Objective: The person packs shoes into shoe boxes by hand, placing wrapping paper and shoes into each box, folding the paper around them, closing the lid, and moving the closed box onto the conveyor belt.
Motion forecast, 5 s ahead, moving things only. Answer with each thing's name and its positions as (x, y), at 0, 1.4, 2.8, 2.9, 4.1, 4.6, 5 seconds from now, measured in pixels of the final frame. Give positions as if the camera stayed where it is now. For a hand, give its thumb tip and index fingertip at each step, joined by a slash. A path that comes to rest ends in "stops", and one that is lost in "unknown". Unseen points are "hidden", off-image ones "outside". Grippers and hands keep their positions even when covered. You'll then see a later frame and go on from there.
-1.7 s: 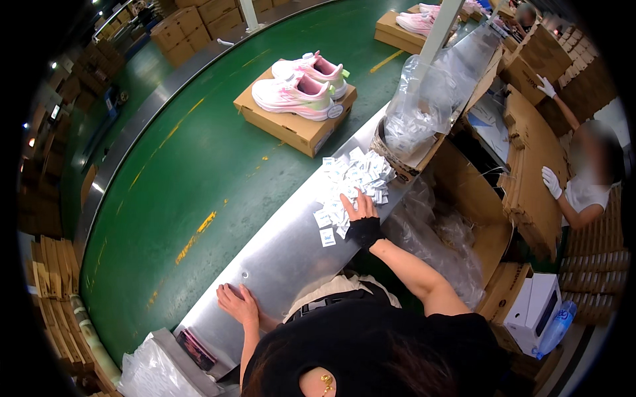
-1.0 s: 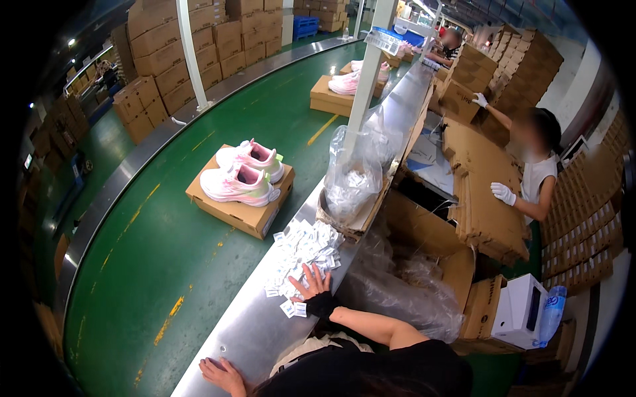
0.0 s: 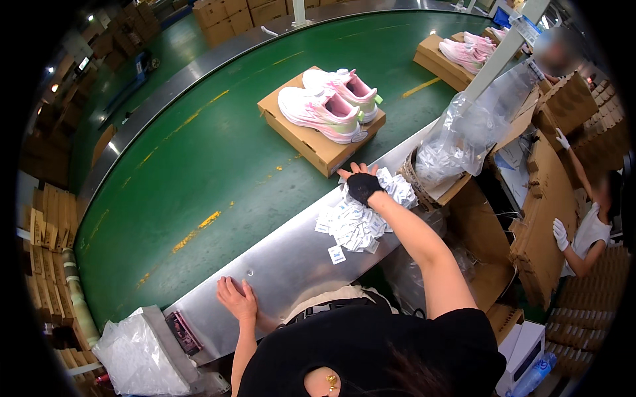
brown 361° kids shoe box: (320, 131) (320, 131) (320, 131) (320, 131) (320, 131) (320, 131) (298, 124)
pink and white sneaker: (320, 114) (320, 114) (320, 114) (320, 114) (228, 204) (256, 295) (256, 295)
pink and white sneaker: (341, 90) (341, 90) (341, 90) (341, 90) (231, 180) (244, 276) (267, 269)
pile of small white sachets: (363, 213) (370, 209) (373, 205) (366, 205) (380, 200) stops
left hand: (242, 284)/(228, 279) (249, 281)/(233, 275) (248, 285)/(230, 281) (245, 286)/(229, 281) (260, 272)/(243, 265) (239, 246)/(240, 243) (261, 252)/(262, 251)
right hand: (348, 182)/(342, 174) (404, 193)/(407, 186) (392, 200)/(393, 186) (386, 199)/(387, 182) (261, 209)/(266, 191) (265, 270)/(267, 255) (291, 166)/(285, 150)

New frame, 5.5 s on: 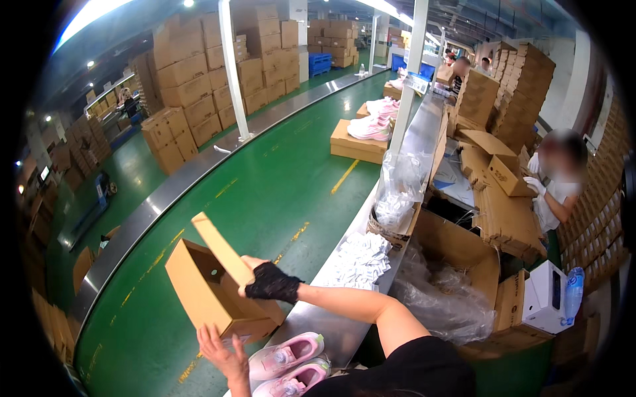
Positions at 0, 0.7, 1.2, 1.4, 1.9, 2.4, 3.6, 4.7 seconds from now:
brown 361° kids shoe box: (221, 290) (219, 303) (221, 314) (219, 315) (219, 317) (216, 321) (175, 312) (175, 312)
small white sachet: hidden (214, 299) (182, 345) (182, 345) (182, 345) (182, 345) (182, 345) hidden
patterned white wrapping paper sheet: hidden hidden hidden hidden hidden hidden (248, 314) (207, 341)
left hand: (234, 339)/(210, 327) (221, 373)/(216, 366) (196, 385)/(193, 383) outside outside unknown
right hand: (242, 291)/(237, 266) (247, 291)/(242, 257) (243, 330)/(231, 313) (255, 362)/(251, 348) (256, 357)/(238, 343) (253, 369)/(227, 358) (328, 261)/(323, 264) (318, 381)/(312, 374)

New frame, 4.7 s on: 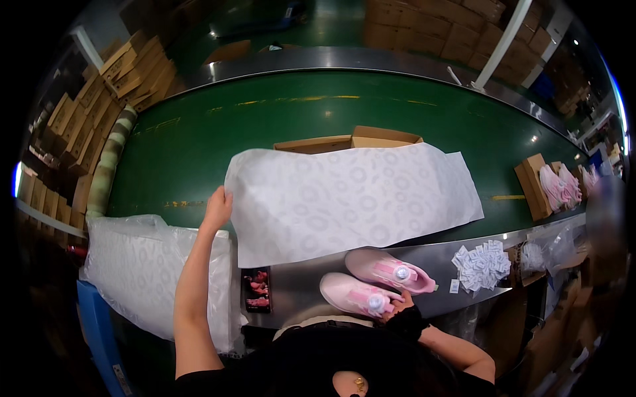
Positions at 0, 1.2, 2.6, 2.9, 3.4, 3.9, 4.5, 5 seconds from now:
brown 361° kids shoe box: (350, 144) (350, 144) (353, 185) (330, 183) (320, 189) (164, 260) outside outside
pink and white sneaker: (390, 271) (389, 272) (347, 191) hidden hidden hidden hidden hidden
patterned white wrapping paper sheet: (353, 201) (333, 194) (370, 181) hidden hidden hidden hidden hidden
left hand: (230, 189)/(225, 192) (315, 220)/(310, 191) (339, 198)/(344, 203) (266, 194)/(278, 192) (286, 191)/(304, 195) (151, 312)/(164, 284) outside/(236, 394) (336, 352)/(336, 357)
right hand: (384, 318)/(385, 308) (409, 280)/(425, 258) (399, 228)/(393, 226) (379, 242)/(377, 225) (376, 235)/(362, 217) (392, 238)/(399, 217) (393, 238)/(398, 220) (389, 237)/(396, 220)

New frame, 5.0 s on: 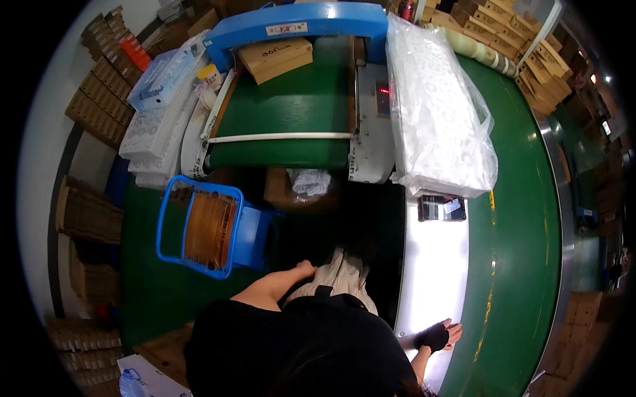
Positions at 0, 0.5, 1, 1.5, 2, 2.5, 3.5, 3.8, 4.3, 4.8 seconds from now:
brown 361° kids shoe box: outside outside outside outside outside outside outside outside outside (527, 343)
pink and white sneaker: outside outside outside outside outside outside outside outside outside (531, 339)
pink and white sneaker: hidden hidden outside outside outside outside outside outside outside (523, 358)
left hand: (318, 268)/(307, 267) (352, 256)/(347, 251) (424, 295)/(435, 279) unknown
right hand: (449, 321)/(461, 326) (435, 314)/(446, 315) (420, 324)/(431, 325) (420, 322)/(430, 324) (421, 325)/(431, 326) (419, 331)/(429, 332) outside outside outside (493, 345)/(497, 343)

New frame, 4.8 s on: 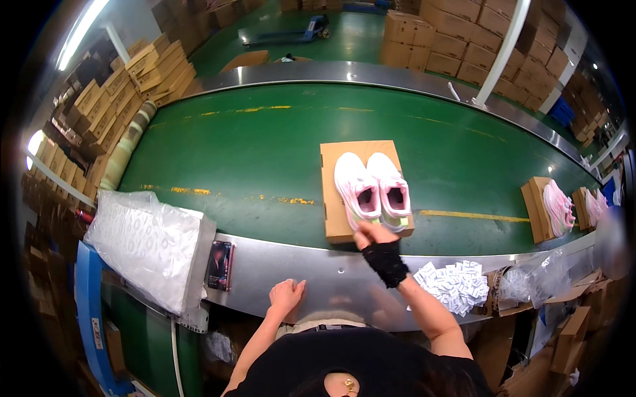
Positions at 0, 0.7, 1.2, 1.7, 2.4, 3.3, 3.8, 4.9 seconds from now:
brown 361° kids shoe box: (365, 192) (309, 181) (331, 191) (363, 196) (312, 188) stops
pink and white sneaker: (357, 191) (271, 242) (268, 292) (278, 294) stops
pink and white sneaker: (391, 189) (305, 213) (284, 266) (294, 268) stops
small white sachet: (411, 305) (411, 305) (411, 305) (411, 305) (409, 300) (334, 220) (291, 212) hidden
patterned white wrapping paper sheet: hidden hidden hidden hidden hidden (147, 243) (162, 203) (346, 189)
left hand: (302, 286)/(291, 292) (290, 202)/(293, 193) (289, 207)/(290, 205) (338, 206)/(328, 190) (261, 231)/(257, 221) (176, 250)/(166, 246) (133, 204)/(138, 201) (249, 196)/(240, 195)
right hand: (356, 239)/(361, 226) (287, 248)/(307, 234) (296, 309)/(299, 294) (351, 245)/(368, 217) (402, 305)/(404, 302) (343, 243)/(344, 228) (305, 255)/(299, 228) (492, 250)/(482, 246)

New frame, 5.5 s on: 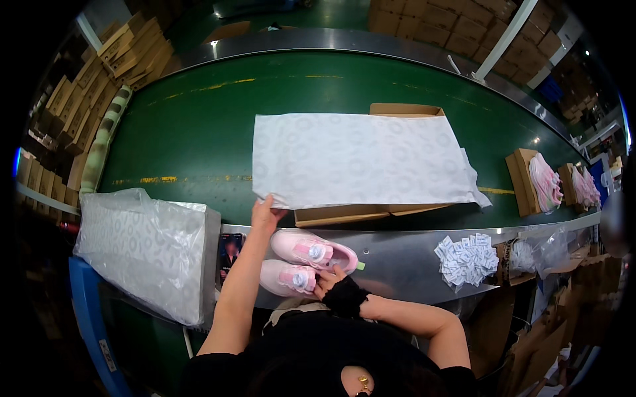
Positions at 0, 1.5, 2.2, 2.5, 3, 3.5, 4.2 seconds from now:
brown 361° kids shoe box: (373, 203) (373, 203) (373, 203) (373, 203) (373, 203) (352, 145) (287, 158)
pink and white sneaker: (314, 251) (314, 251) (315, 256) (321, 266) (280, 181) (324, 163) hidden
patterned white wrapping paper sheet: (363, 161) (348, 167) (323, 166) (323, 166) (344, 163) (337, 153) hidden
left hand: (271, 193)/(271, 189) (329, 193)/(316, 167) (304, 273)/(303, 237) (304, 289)/(309, 245) (263, 185)/(272, 185) (326, 164)/(336, 174) (269, 172)/(283, 177)
right hand: (320, 295)/(320, 290) (374, 258)/(375, 241) (331, 251)/(331, 233) (323, 218)/(316, 210) (350, 198)/(361, 173) (394, 197)/(396, 191) (363, 206)/(343, 184)

